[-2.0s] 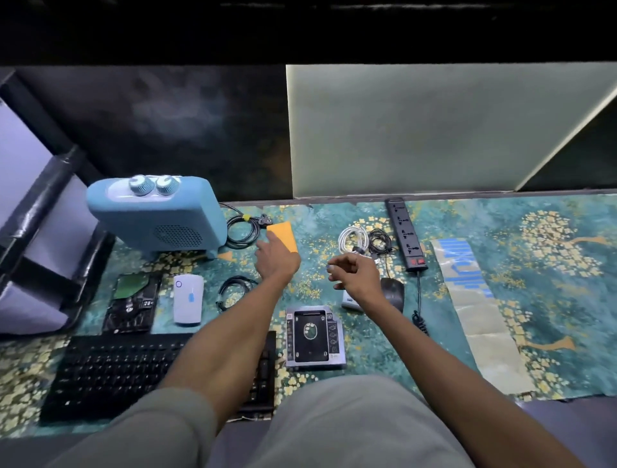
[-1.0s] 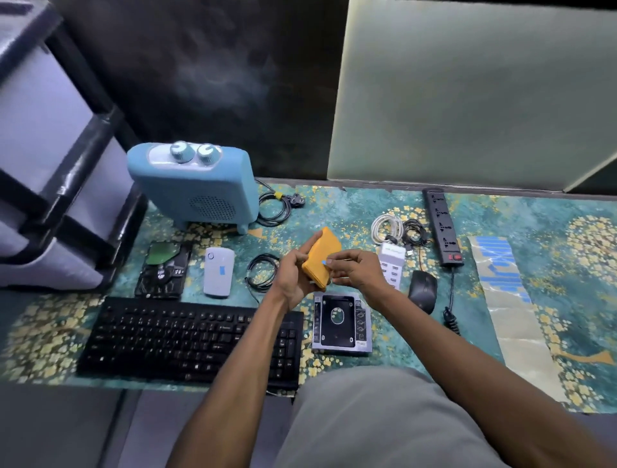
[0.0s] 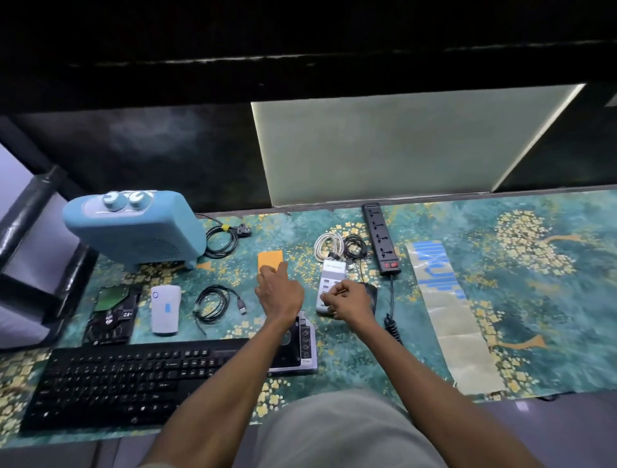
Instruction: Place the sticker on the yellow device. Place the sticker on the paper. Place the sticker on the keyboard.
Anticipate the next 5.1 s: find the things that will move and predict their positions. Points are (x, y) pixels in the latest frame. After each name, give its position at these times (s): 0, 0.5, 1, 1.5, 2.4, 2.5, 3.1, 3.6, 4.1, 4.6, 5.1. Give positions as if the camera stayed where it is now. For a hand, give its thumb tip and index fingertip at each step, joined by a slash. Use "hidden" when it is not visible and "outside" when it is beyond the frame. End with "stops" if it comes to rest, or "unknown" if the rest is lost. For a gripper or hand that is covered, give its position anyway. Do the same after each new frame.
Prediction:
paper sheet with blue stickers: (451, 314) (451, 314) (456, 329) (457, 332) (458, 325) (453, 321) (440, 319) stops
black keyboard: (140, 383) (140, 383) (140, 383) (140, 383) (140, 383) (140, 383) (140, 383) (140, 383) (152, 371) (148, 373) (95, 350)
left hand: (291, 282)/(284, 264) (434, 302)/(430, 299) (459, 302)/(448, 302) (454, 301)/(452, 300) (440, 299)/(435, 294) (435, 297)/(428, 292) (337, 298)/(340, 301) (253, 342)/(254, 339) (274, 394)/(215, 355) (248, 384)/(198, 368) (128, 371)/(122, 380)
right hand: (324, 298)/(333, 300) (448, 304)/(454, 300) (459, 311)/(468, 310) (463, 304)/(469, 304) (504, 302)/(495, 306) (502, 305)/(493, 307) (370, 311)/(373, 307) (283, 343)/(283, 343) (247, 345)/(248, 345) (260, 337)/(259, 341) (178, 379)/(178, 382)

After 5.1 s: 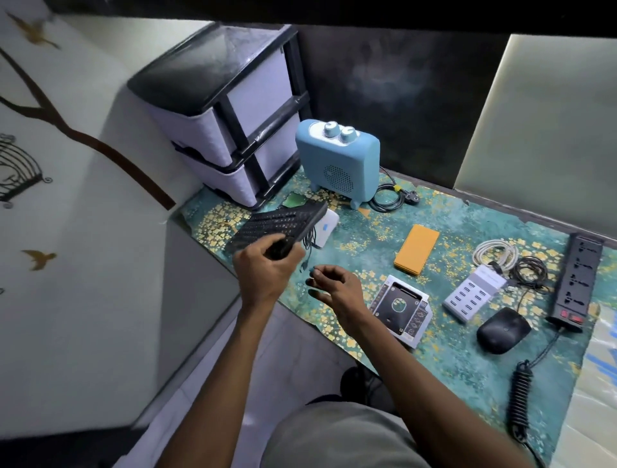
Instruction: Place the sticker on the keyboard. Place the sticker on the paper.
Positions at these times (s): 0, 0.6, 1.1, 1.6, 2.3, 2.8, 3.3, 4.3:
paper sheet with blue stickers: (596, 405) (596, 405) (596, 405) (596, 405) (596, 405) (596, 405) (596, 405) outside
black keyboard: (275, 227) (240, 198) (235, 191) (271, 189) (293, 270) stops
left hand: (296, 242)/(291, 245) (216, 178)/(212, 181) (207, 171)/(205, 178) (240, 191)/(231, 199) (346, 338)/(340, 321) (355, 322)/(346, 313) (466, 319)/(465, 314) (613, 406)/(611, 394)
right hand: (313, 272)/(312, 275) (256, 225)/(257, 226) (215, 201)/(221, 205) (248, 230)/(254, 236) (379, 269)/(358, 280) (380, 292)/(374, 297) (499, 323)/(493, 323) outside

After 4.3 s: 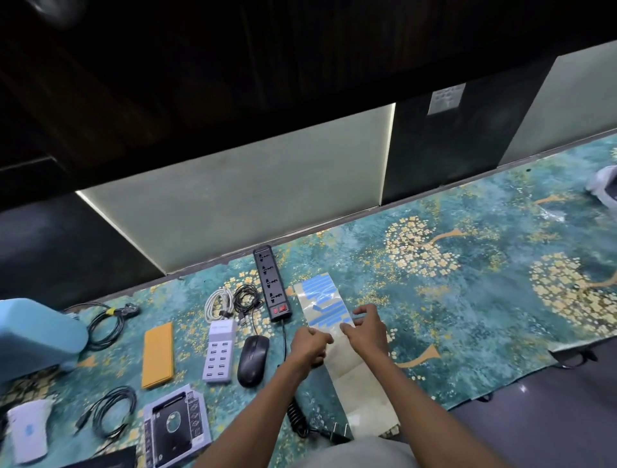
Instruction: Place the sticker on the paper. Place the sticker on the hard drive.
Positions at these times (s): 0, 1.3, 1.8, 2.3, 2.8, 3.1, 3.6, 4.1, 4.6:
paper sheet with blue stickers: (346, 353) (349, 354) (336, 335) stops
left hand: (328, 344)/(320, 340) (341, 353)/(320, 338) (228, 389)/(227, 387) (26, 464)/(21, 464) outside outside outside outside outside
right hand: (342, 326)/(355, 315) (356, 312)/(359, 316) (240, 367)/(240, 364) (52, 453)/(65, 454) outside/(1, 467) outside outside outside outside

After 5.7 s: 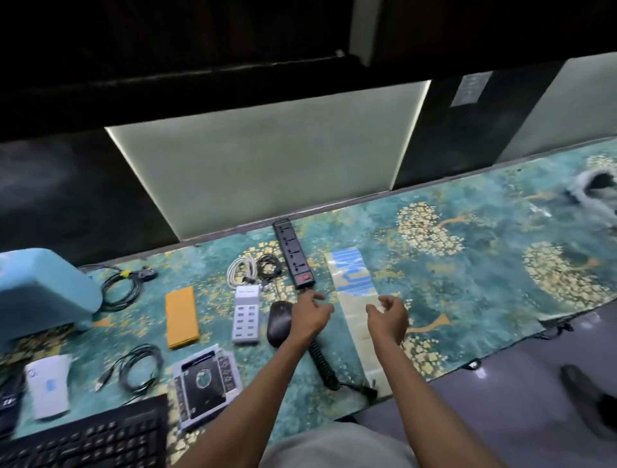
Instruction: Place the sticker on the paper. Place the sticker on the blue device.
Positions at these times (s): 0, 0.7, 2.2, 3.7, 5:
light blue fan heater: (40, 291) (40, 291) (40, 291) (9, 300) (12, 304)
left hand: (332, 310)/(324, 304) (348, 276)/(336, 284) (303, 287)/(301, 297) outside outside
right hand: (367, 306)/(377, 302) (358, 292)/(366, 284) (322, 304)/(326, 301) (3, 313)/(5, 311) (35, 306)/(59, 297)

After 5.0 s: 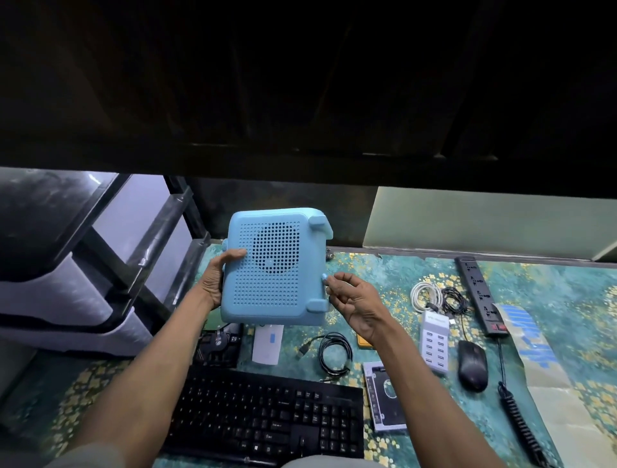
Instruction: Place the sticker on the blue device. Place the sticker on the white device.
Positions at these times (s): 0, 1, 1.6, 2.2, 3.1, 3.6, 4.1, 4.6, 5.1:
small white pocket device: (268, 344) (268, 344) (268, 344) (268, 344) (268, 344) (268, 344) (258, 329) (279, 339) (271, 337)
left hand: (251, 259)/(264, 254) (260, 257)/(266, 254) (286, 268)/(283, 239) (280, 280)/(286, 233) (270, 287)/(290, 244) (270, 287)/(267, 229) (259, 353)/(247, 333) (289, 345)/(267, 324) (289, 339)/(265, 343)
right hand: (329, 280)/(334, 276) (323, 309)/(336, 310) (343, 316)/(345, 316) (327, 315)/(328, 319) (323, 330)/(325, 332) (317, 341)/(318, 343) (315, 346)/(315, 349) (321, 350)/(320, 352) (332, 362)/(334, 364)

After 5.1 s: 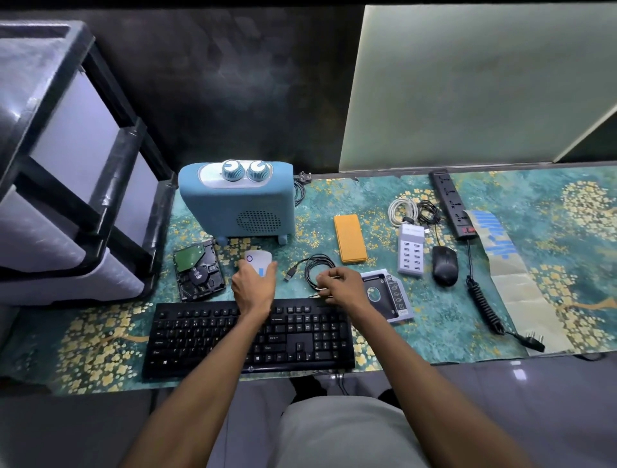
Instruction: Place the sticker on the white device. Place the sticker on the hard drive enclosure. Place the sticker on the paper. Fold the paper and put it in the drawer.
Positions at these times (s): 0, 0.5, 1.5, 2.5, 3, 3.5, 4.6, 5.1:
paper sheet with blue stickers: (516, 278) (516, 278) (516, 278) (516, 278) (525, 280) (546, 274) (396, 366) (349, 394)
left hand: (275, 262)/(252, 269) (309, 281)/(296, 283) (370, 321)/(361, 338) (526, 309)/(501, 296) (529, 272)/(521, 273) (548, 256)/(566, 251) (388, 347)/(383, 311) (341, 423)/(339, 383)
right hand: (319, 276)/(321, 278) (349, 284)/(350, 286) (397, 337)/(402, 347) (579, 344)/(584, 339) (566, 334)/(568, 326) (589, 317)/(589, 320) (417, 395)/(419, 379) (366, 417)/(374, 374)

